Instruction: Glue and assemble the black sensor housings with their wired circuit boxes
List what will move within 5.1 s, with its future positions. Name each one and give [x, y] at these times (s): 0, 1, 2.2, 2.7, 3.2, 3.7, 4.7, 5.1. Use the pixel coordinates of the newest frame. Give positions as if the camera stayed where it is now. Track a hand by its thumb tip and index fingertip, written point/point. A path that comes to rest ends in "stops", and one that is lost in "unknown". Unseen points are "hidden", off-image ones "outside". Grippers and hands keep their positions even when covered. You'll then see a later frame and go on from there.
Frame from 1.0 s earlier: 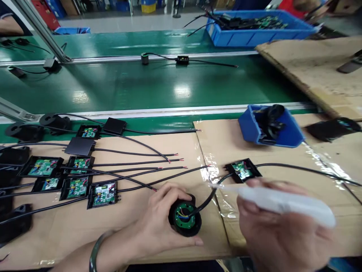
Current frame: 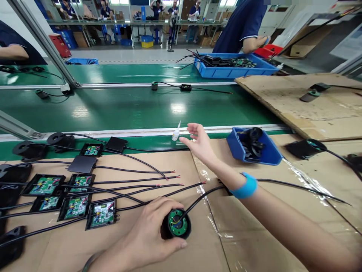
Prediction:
black sensor housing with wired circuit box: [176, 224] [179, 221] [183, 226] [179, 225] [179, 224] [184, 222] [184, 219] [185, 218]
black round cap: hidden hidden [173, 183] [138, 245] [140, 244] [177, 228] [184, 225] [183, 224]
left hand: [184, 246]/[185, 211] [202, 193]/[201, 177] [185, 185]/[181, 174] [128, 262]/[145, 224] [133, 270]/[148, 227] [172, 239]/[182, 220] [180, 232]/[192, 230] [177, 231]/[192, 231]
right hand: [181, 140]/[185, 132] [191, 219]/[196, 218] [194, 215]/[199, 220] [196, 214]/[201, 223] [196, 215]/[201, 222] [199, 214]/[195, 218] stops

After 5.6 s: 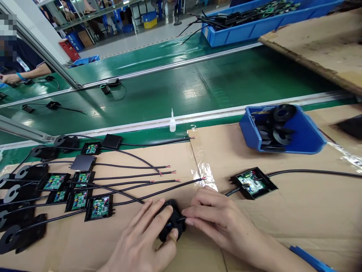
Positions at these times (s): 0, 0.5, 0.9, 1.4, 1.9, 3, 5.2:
black sensor housing with wired circuit box: [171, 220] [171, 220] [172, 227] [174, 234] [178, 232] [171, 231] hidden
black round cap: [170, 224] [169, 224] [169, 233] [178, 245] [179, 240] [171, 233] hidden
left hand: [166, 232]/[175, 232] [171, 233]/[174, 233] [170, 239]/[175, 228] [172, 235]/[175, 200] [179, 228]/[183, 206] [174, 252]/[188, 219] unknown
right hand: [188, 216]/[184, 219] [197, 212]/[190, 211] [202, 247]/[195, 219] [183, 244]/[177, 201] [177, 241]/[172, 209] [168, 244]/[165, 218] unknown

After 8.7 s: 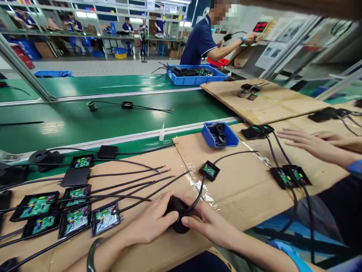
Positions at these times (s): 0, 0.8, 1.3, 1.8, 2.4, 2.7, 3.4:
left hand: [178, 213]/[181, 203] [178, 199]/[178, 196] [178, 195]/[179, 198] [179, 202]/[180, 192] [179, 205]/[180, 198] [180, 201]/[183, 200] [181, 206]/[182, 203]
right hand: [180, 218]/[170, 194] [180, 211]/[167, 199] [180, 210]/[170, 200] [181, 208]/[172, 204] [180, 214]/[170, 199] [180, 210]/[170, 196] [181, 220]/[169, 197]

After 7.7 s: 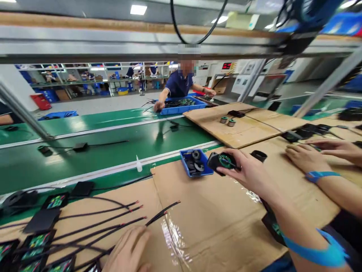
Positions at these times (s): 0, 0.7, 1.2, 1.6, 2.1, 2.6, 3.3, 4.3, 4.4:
white glue bottle: [139, 165] [139, 165] [139, 165] [139, 165] [140, 166] [170, 203] [183, 233] [162, 249] [162, 250]
black sensor housing with wired circuit box: [222, 161] [151, 246] [146, 269] [136, 270] [135, 262] [139, 253] [147, 256] stops
left hand: [141, 257]/[150, 238] [158, 271]/[149, 228] outside/[152, 252] [128, 249]/[149, 253] [142, 244]/[149, 254] outside/[149, 235] [144, 271]/[155, 239] stops
right hand: [215, 167]/[218, 156] outside/[227, 244] [226, 225]/[222, 195] [161, 236]/[158, 232] [139, 168]/[141, 163] [178, 202]/[176, 200] [190, 227]/[185, 229] [165, 253]/[165, 245] [164, 255]/[165, 246]

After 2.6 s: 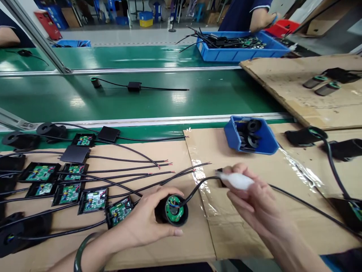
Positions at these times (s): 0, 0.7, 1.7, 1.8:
white glue bottle: [238, 181] [247, 219] [225, 233] [224, 234]
left hand: [184, 236]/[184, 197] [172, 220]/[187, 201] [174, 223]/[190, 201] [175, 222]/[190, 201]
right hand: [250, 183]/[235, 176] [253, 212]/[236, 207] [218, 231]/[218, 221] [217, 232]/[216, 222]

